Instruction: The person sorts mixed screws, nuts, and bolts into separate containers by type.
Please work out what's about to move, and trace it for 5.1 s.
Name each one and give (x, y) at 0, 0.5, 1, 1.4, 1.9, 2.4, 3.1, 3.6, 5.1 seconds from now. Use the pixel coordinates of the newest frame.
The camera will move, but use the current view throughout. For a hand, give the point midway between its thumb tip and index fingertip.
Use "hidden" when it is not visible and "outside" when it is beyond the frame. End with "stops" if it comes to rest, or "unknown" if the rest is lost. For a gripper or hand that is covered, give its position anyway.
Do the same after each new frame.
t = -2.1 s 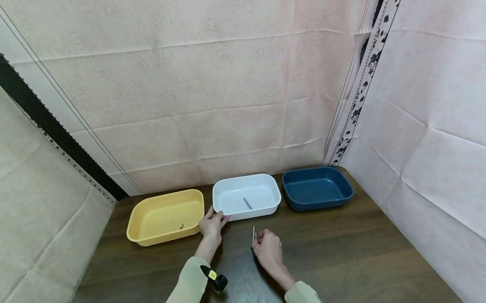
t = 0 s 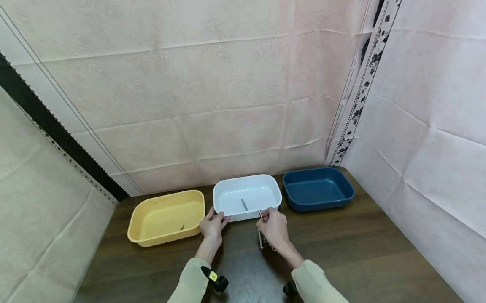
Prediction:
silver bolt: (260, 215) (258, 199) (253, 191) (250, 191) (251, 194) (253, 204) stops
right hand: (261, 219) (258, 205) (253, 196) (251, 194) (250, 195) (253, 207) (259, 230) (259, 233) (257, 235)

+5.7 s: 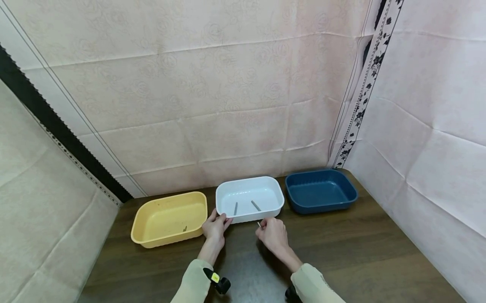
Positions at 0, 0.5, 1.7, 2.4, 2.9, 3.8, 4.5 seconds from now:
long silver bolt: (259, 224) (257, 212) (248, 195) (244, 202) (241, 207) stops
left hand: (220, 212) (220, 211) (220, 211) (220, 210) (221, 210) (217, 214) (214, 224)
right hand: (260, 230) (257, 215) (250, 200) (250, 201) (255, 196) (286, 194) (314, 202)

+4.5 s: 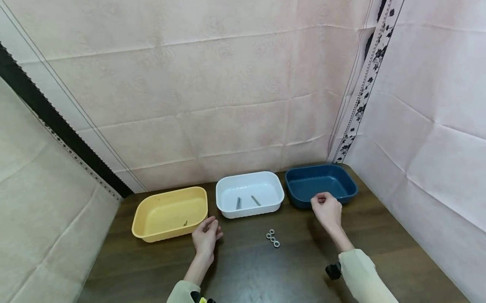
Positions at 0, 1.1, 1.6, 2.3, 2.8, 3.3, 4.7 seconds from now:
left hand: (214, 219) (229, 235) (233, 236) (241, 237) (252, 233) (259, 232) (268, 236)
right hand: (314, 198) (362, 194) (357, 188) (353, 187) stops

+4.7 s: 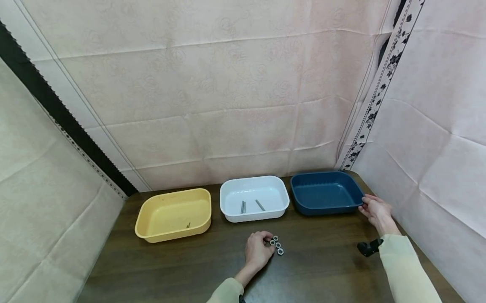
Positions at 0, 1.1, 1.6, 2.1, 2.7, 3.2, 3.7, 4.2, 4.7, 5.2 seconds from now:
small silver hex nut: (272, 242) (284, 219) (301, 201) (310, 201) (314, 202) stops
left hand: (272, 242) (286, 219) (302, 201) (312, 200) (304, 199) (264, 229) (269, 236) (273, 235) stops

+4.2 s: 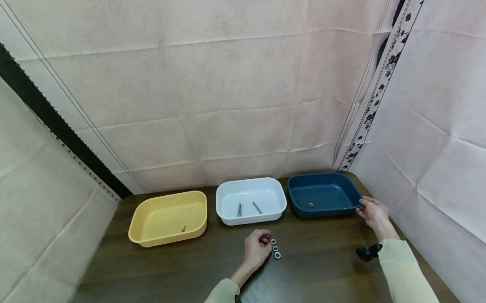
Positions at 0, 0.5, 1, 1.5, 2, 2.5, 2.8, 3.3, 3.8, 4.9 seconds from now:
small silver hex nut: (273, 241) (273, 242) (273, 242) (274, 242) (273, 237) (283, 225) (293, 213) (300, 206) (303, 204) (296, 201)
left hand: (270, 239) (271, 241) (272, 241) (274, 242) (274, 238) (285, 225) (294, 214) (303, 206) (306, 204) (289, 215)

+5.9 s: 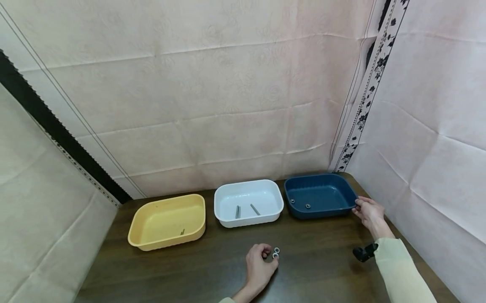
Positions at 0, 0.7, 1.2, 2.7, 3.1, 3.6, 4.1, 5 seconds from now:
large silver hex nut: (276, 256) (275, 256) (275, 256) (295, 207) (300, 202) (302, 203) (301, 205) (300, 209)
left hand: (273, 254) (276, 257) (275, 257) (296, 208) (302, 203) (304, 203) (305, 203) (278, 209)

